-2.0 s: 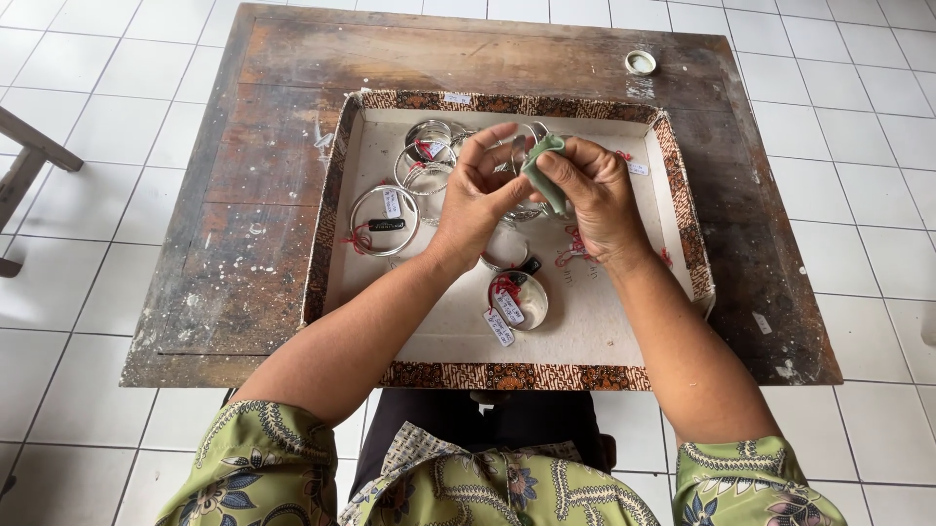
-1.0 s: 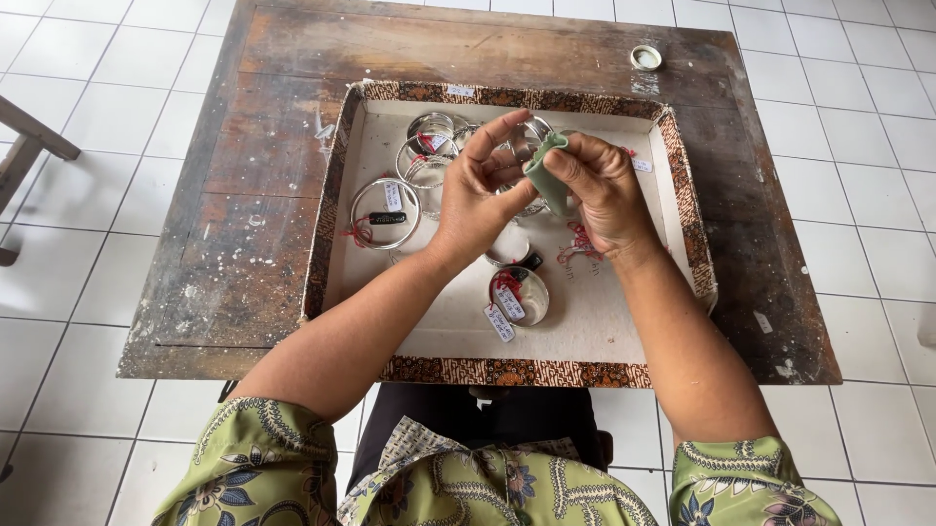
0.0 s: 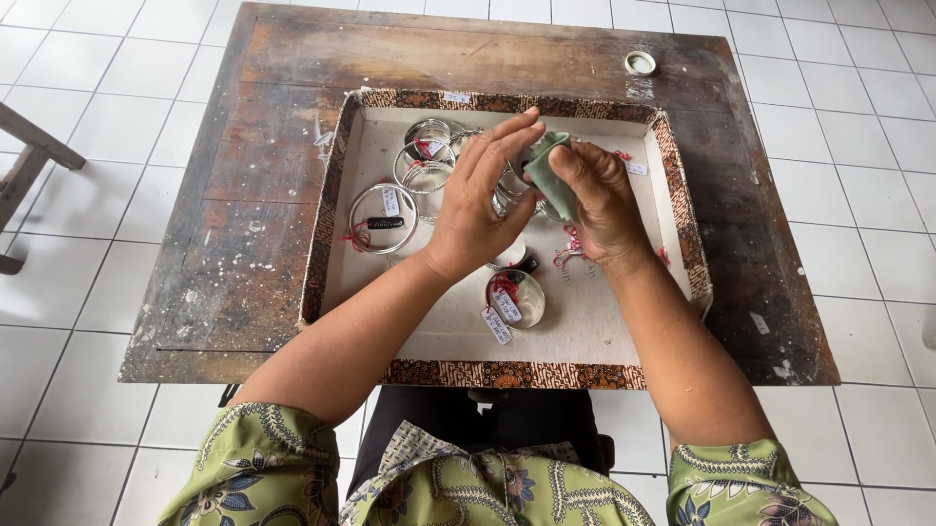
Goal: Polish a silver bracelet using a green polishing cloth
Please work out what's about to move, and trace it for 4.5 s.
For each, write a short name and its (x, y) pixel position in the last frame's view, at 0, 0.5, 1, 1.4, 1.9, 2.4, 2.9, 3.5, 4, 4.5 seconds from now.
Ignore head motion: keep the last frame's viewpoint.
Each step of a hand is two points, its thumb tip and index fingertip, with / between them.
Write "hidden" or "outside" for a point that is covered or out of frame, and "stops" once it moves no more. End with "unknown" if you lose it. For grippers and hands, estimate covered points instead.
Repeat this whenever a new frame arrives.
silver cuff bracelet with black stone: (519, 161) (527, 162) (523, 154) (534, 144) (532, 140) (532, 161) (534, 144) (533, 147) (532, 149) (523, 140)
left hand: (539, 185)/(543, 127) (531, 185)/(549, 130) (539, 183)/(521, 107) (540, 178)/(515, 124) (541, 175)/(519, 126) (550, 186)/(529, 142) (530, 160)/(526, 143) (539, 168)/(530, 148) (535, 175)/(526, 137) (522, 166)/(516, 140)

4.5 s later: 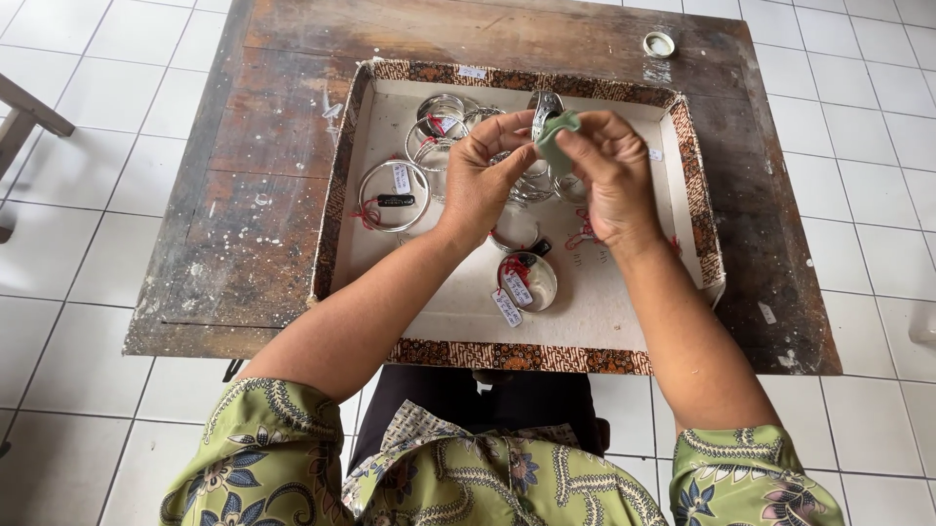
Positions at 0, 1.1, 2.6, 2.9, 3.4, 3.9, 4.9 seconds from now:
left hand: (541, 144)/(536, 116) (530, 163)/(545, 124) (535, 169)/(548, 117) (538, 153)/(537, 108) (538, 156)/(536, 107) (532, 163)/(547, 113) (540, 155)/(536, 108)
right hand: (561, 137)/(573, 128) (549, 138)/(566, 114) (552, 134)/(569, 121) (542, 143)/(560, 108) (544, 143)/(559, 106) (539, 144)/(570, 114) (562, 139)/(568, 124)

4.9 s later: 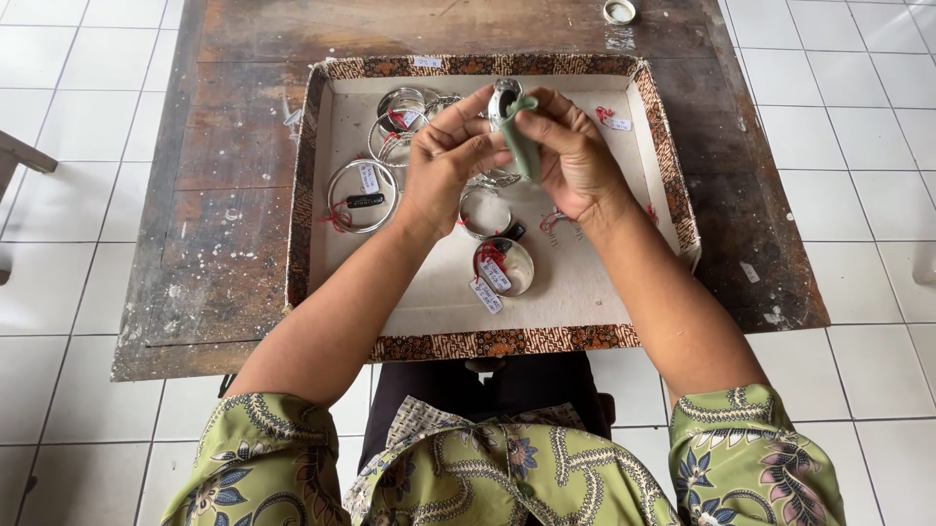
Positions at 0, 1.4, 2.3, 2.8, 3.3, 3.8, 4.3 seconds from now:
green polishing cloth: (519, 134) (535, 109) (499, 137) (496, 148) (496, 155) (497, 156) (487, 160)
silver cuff bracelet with black stone: (503, 104) (524, 128) (508, 84) (488, 99) (488, 101) (491, 104) (482, 113)
left hand: (501, 137)/(493, 90) (517, 153)/(514, 103) (490, 129)/(492, 72) (481, 103)/(483, 48) (477, 96)/(484, 64) (481, 100)/(487, 74) (475, 95)/(478, 84)
right hand: (520, 118)/(525, 102) (543, 91)/(531, 89) (509, 116)/(505, 103) (505, 123)/(495, 111) (496, 133)/(492, 103) (491, 135)/(498, 107) (484, 139)/(503, 145)

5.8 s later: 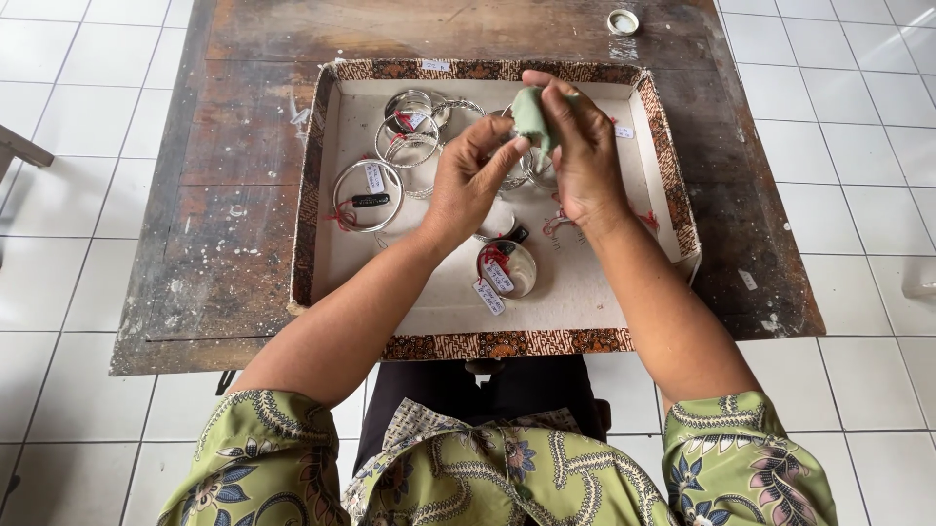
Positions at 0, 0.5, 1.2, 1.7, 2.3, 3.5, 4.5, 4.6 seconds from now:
green polishing cloth: (531, 114) (511, 136) (512, 127) (531, 118) (544, 99) (527, 112) stops
silver cuff bracelet with black stone: (522, 139) (522, 104) (518, 122) (515, 135) (521, 123) (514, 137) hidden hidden
left hand: (525, 143)/(526, 138) (515, 151)/(527, 135) (522, 151)/(518, 160) (537, 160)/(548, 152) (524, 145)/(530, 151) (522, 147)/(532, 139) (519, 146)/(527, 124) (518, 144)/(527, 131)
right hand: (551, 94)/(527, 81) (520, 118)/(516, 80) (527, 108)/(512, 101) (552, 95)/(528, 111) (538, 105)/(526, 89) (516, 125)/(514, 90) (510, 128)/(515, 80) (516, 124)/(516, 74)

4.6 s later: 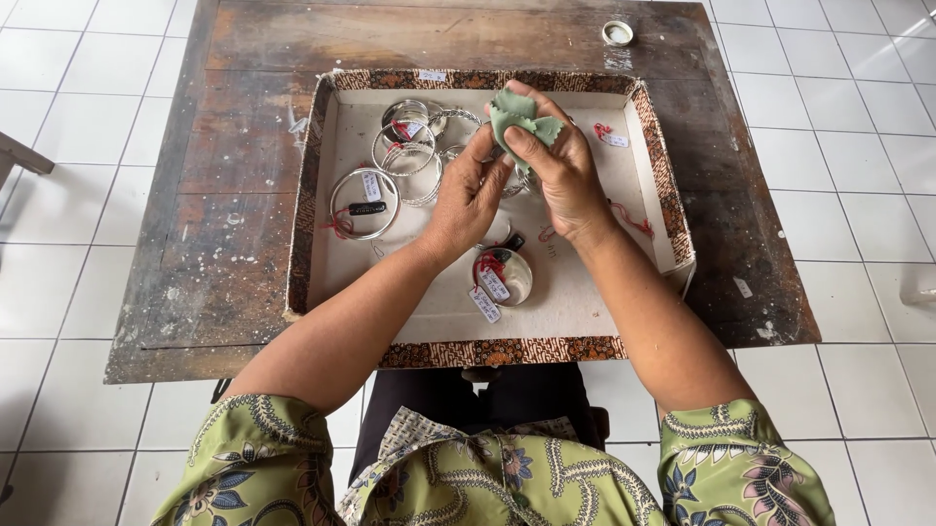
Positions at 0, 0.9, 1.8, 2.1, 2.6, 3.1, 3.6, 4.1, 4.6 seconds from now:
green polishing cloth: (518, 118) (542, 121) (541, 91) (480, 103) (505, 112) (507, 111) (519, 96) (514, 113) (531, 101)
silver cuff bracelet with black stone: hidden (519, 151) (507, 126) (488, 135) (500, 144) (498, 141) (517, 141) (512, 151) (512, 130)
left hand: (512, 153)/(521, 140) (518, 163)/(524, 149) (506, 145)/(508, 124) (493, 139)/(488, 128) (512, 146)/(514, 131) (502, 142)/(510, 128) (513, 151)/(516, 133) (523, 155)/(528, 134) (513, 156)/(527, 130)
right hand: (509, 133)/(509, 84) (538, 111)/(511, 103) (531, 117)/(535, 113) (511, 130)/(500, 109) (505, 130)/(511, 109) (510, 131)/(511, 117) (529, 113)/(530, 121) (516, 124)/(523, 121) (540, 116)/(525, 103)

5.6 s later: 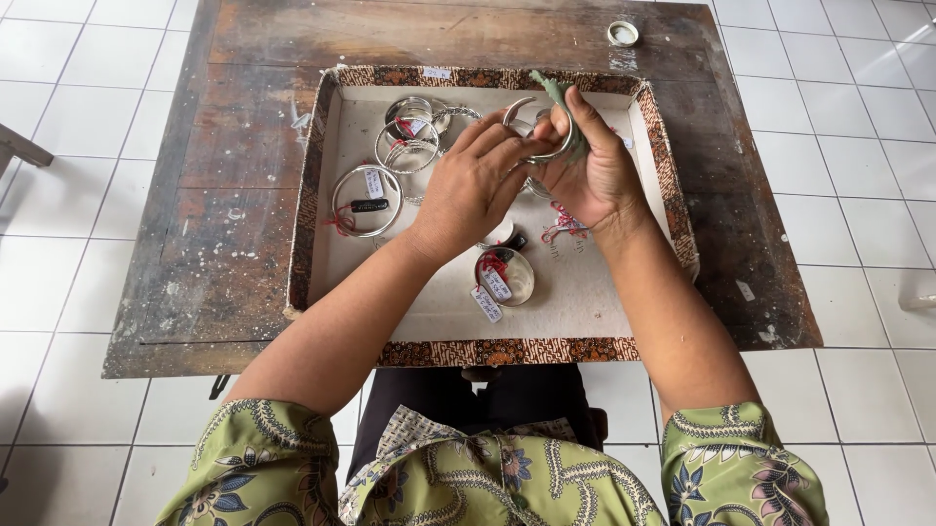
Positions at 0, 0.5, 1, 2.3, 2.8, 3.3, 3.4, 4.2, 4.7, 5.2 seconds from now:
green polishing cloth: (565, 113) (531, 111) (548, 101) (515, 113) (530, 105) (536, 95) (534, 100) (534, 104) (522, 118) (519, 121)
silver cuff bracelet with black stone: (538, 129) (521, 147) (536, 143) (506, 146) (510, 130) (515, 129) (512, 129) (509, 138) (514, 154) (506, 153)
left hand: (530, 166)/(544, 146) (520, 147)/(516, 143) (541, 163)/(532, 143) (514, 135)/(524, 113) (503, 137)/(511, 101) (504, 136)/(514, 99) (505, 133)/(515, 101) (527, 150)/(492, 82) (542, 172)/(509, 105) (543, 164)/(515, 126)
right hand: (576, 91)/(566, 131) (530, 133)/(542, 111) (554, 96)/(540, 111) (506, 132)/(535, 116) (526, 128)/(517, 115) (535, 120)/(522, 108) (531, 124)/(521, 106) (523, 131)/(517, 100) (519, 123)/(535, 145) (518, 125)/(535, 120)

